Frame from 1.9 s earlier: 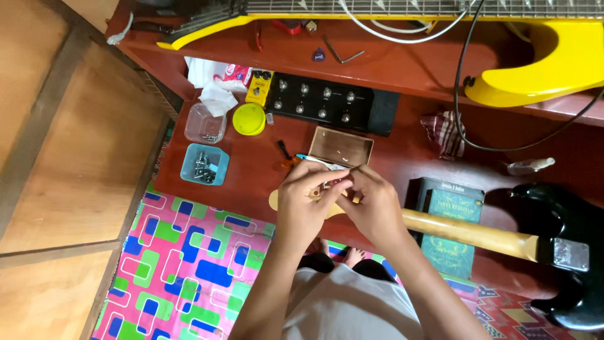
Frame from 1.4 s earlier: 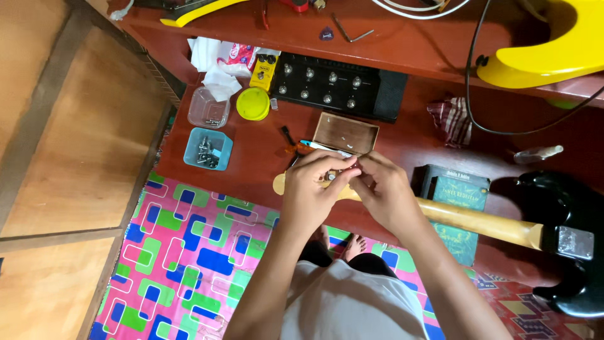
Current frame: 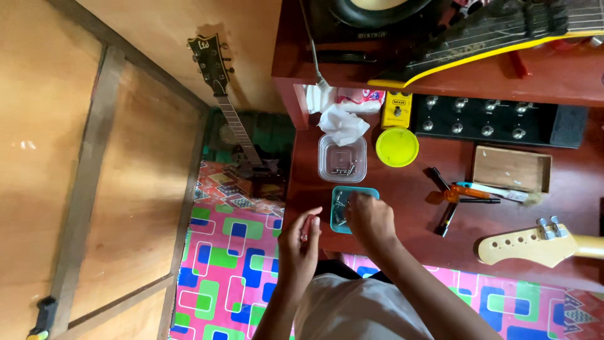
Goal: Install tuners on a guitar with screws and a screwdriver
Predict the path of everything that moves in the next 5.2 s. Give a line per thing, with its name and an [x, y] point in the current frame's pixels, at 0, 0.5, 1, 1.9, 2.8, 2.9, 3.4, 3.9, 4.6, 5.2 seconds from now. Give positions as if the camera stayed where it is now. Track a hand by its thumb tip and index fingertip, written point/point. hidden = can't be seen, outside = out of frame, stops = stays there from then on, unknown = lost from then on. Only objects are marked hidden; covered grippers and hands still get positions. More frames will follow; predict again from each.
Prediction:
red-handled screwdriver: [305, 231] [439, 269] [536, 256] [509, 246] [343, 254] [337, 247] [323, 248] [325, 247] [321, 238] [495, 272]
chrome guitar tuner: hidden [476, 266] [559, 248] hidden [530, 231] stops
left hand: [315, 220]/[321, 210] [486, 278]/[477, 269] [577, 255]/[549, 251] [533, 241]/[515, 243] [346, 248]/[344, 224] [338, 249]/[341, 222] [328, 241]/[335, 224] [332, 238]/[337, 224] [331, 229]/[336, 216] [534, 277]/[530, 281]
right hand: [354, 206]/[356, 208] [471, 251]/[475, 261] [565, 241]/[553, 234] [518, 235]/[512, 224] [374, 220]/[376, 226] [368, 209]/[364, 217] [355, 210]/[352, 216] [361, 209]/[356, 212] [347, 217]/[352, 210] [527, 281]/[518, 275]

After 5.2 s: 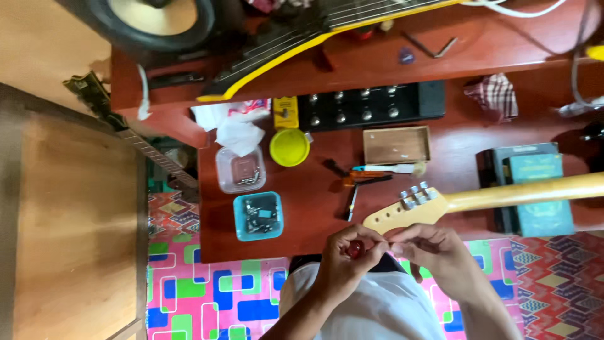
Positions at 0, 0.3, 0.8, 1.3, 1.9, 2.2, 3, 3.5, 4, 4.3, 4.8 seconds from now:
red-handled screwdriver: [355, 249] [407, 234] [403, 223] [403, 220] [402, 215] [400, 213] [398, 210] [439, 234] [518, 205] [507, 206] [488, 204]
chrome guitar tuner: [408, 201] [408, 201] [408, 198] [409, 196] [407, 195] [407, 196] [405, 194] [429, 188] [417, 202] stops
left hand: [386, 246]/[383, 250] [440, 230]/[440, 232] [411, 208]/[411, 192] [410, 207]/[411, 195] [409, 211]/[413, 199] [408, 208]/[412, 197] [404, 210]/[409, 202] [480, 220]/[479, 205] [428, 209]/[424, 193] [422, 206]/[424, 196] [433, 203]/[422, 194]
right hand: [395, 248]/[390, 245] [460, 235]/[457, 230] [431, 207]/[424, 199] [423, 207]/[424, 203] [424, 210]/[422, 206] [424, 213]/[420, 207] [419, 207]/[422, 207] [432, 263]/[430, 252] [513, 198]/[494, 210] [499, 200]/[482, 214] [476, 203]/[466, 206]

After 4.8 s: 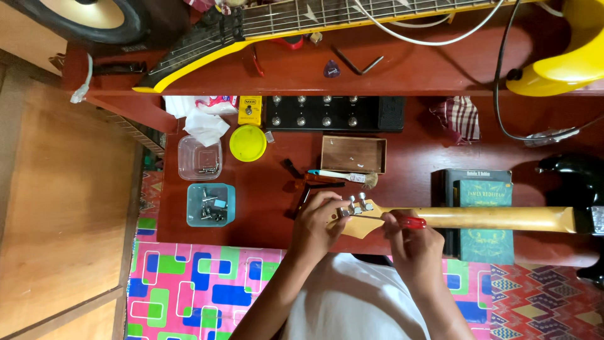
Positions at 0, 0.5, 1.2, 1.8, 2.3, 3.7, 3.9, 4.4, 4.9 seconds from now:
red-handled screwdriver: [404, 222] [389, 217] [375, 210] [380, 211] [384, 212] [377, 205] [383, 208] [242, 207] [152, 207]
left hand: [349, 213]/[346, 204] [405, 227]/[402, 217] [382, 215]/[391, 201] [393, 228]/[393, 215] [370, 226]/[380, 206] [364, 210]/[373, 198] [375, 220]/[384, 208] [380, 217]/[385, 217] [157, 212]/[170, 208]
right hand: [391, 219]/[386, 221] [384, 223]/[378, 216] [368, 225]/[367, 215] [368, 219]/[372, 182] [383, 216]/[394, 211] [376, 227]/[382, 208] [387, 217]/[394, 211] [373, 207]/[396, 206] [205, 202]/[206, 207]

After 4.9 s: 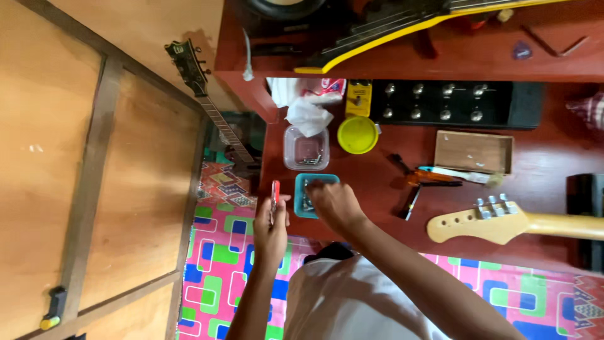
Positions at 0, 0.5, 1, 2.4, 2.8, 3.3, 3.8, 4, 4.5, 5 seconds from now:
red-handled screwdriver: [275, 195] [257, 193] [409, 208] [451, 190] [453, 194] [326, 205] [286, 202] [285, 200] [291, 198] [286, 199]
chrome guitar tuner: hidden [309, 196] [418, 244] [461, 204] stops
left hand: [281, 201]/[290, 198] [268, 198]/[276, 194] [417, 228]/[416, 228] [464, 211]/[452, 203] [465, 212]/[449, 201] [334, 218]/[338, 209] [294, 210]/[285, 200] [296, 208]/[288, 200] stops
right hand: [317, 195]/[316, 200] [297, 202]/[303, 190] [422, 251]/[420, 240] [480, 219]/[476, 212] [481, 219]/[481, 215] [415, 220]/[408, 212] [323, 203]/[320, 208] [336, 198]/[330, 200] [318, 192]/[322, 197] [316, 182]/[312, 186]

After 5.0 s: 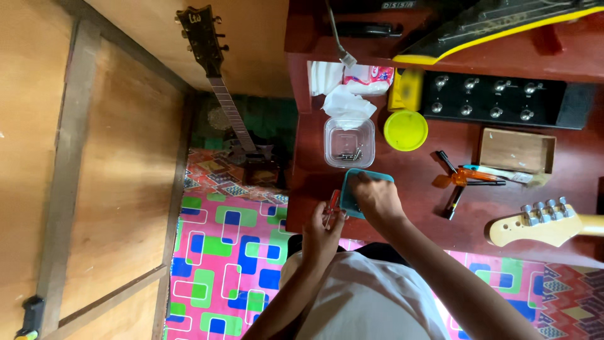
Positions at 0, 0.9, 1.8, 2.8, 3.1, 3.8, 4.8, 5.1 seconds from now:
red-handled screwdriver: [332, 203] [583, 261] [562, 222] [545, 226] [546, 224] [549, 223] outside outside
left hand: [344, 214]/[336, 207] [598, 276]/[601, 279] [555, 231]/[559, 211] [532, 230]/[546, 215] [530, 229]/[544, 215] [534, 235]/[541, 221] [544, 225]/[541, 217] [543, 225]/[541, 216]
right hand: [360, 183]/[356, 188] [581, 283]/[564, 278] [554, 237]/[545, 229] [548, 235]/[543, 233] [545, 234]/[544, 236] [545, 229]/[541, 218] outside outside

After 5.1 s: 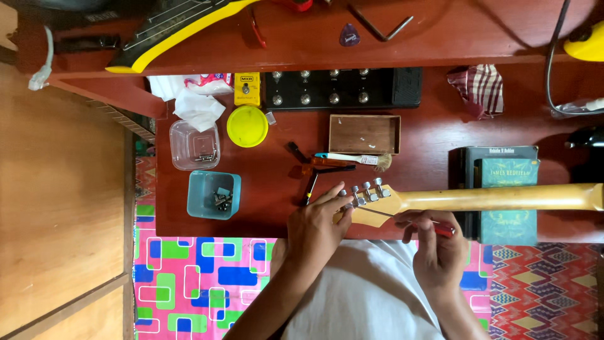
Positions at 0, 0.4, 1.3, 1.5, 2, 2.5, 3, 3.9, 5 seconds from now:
red-handled screwdriver: [427, 226] [428, 226] [390, 208] [389, 219] [381, 217] [380, 213] [389, 203] [403, 198] [407, 221]
left hand: [348, 208]/[350, 199] [348, 207]/[349, 199] [396, 222]/[397, 201] [392, 234]/[387, 206] [396, 231]/[401, 213] [360, 227]/[392, 209] [388, 208]/[378, 184] [402, 204]/[402, 184] [344, 189]/[339, 197]
right hand: [429, 216]/[418, 222] [431, 219]/[421, 222] [378, 233]/[376, 204] [381, 225]/[373, 212] [373, 212]/[389, 175] [376, 219]/[395, 211] [405, 212]/[398, 196] [411, 209]/[410, 197] [394, 218]/[402, 215]

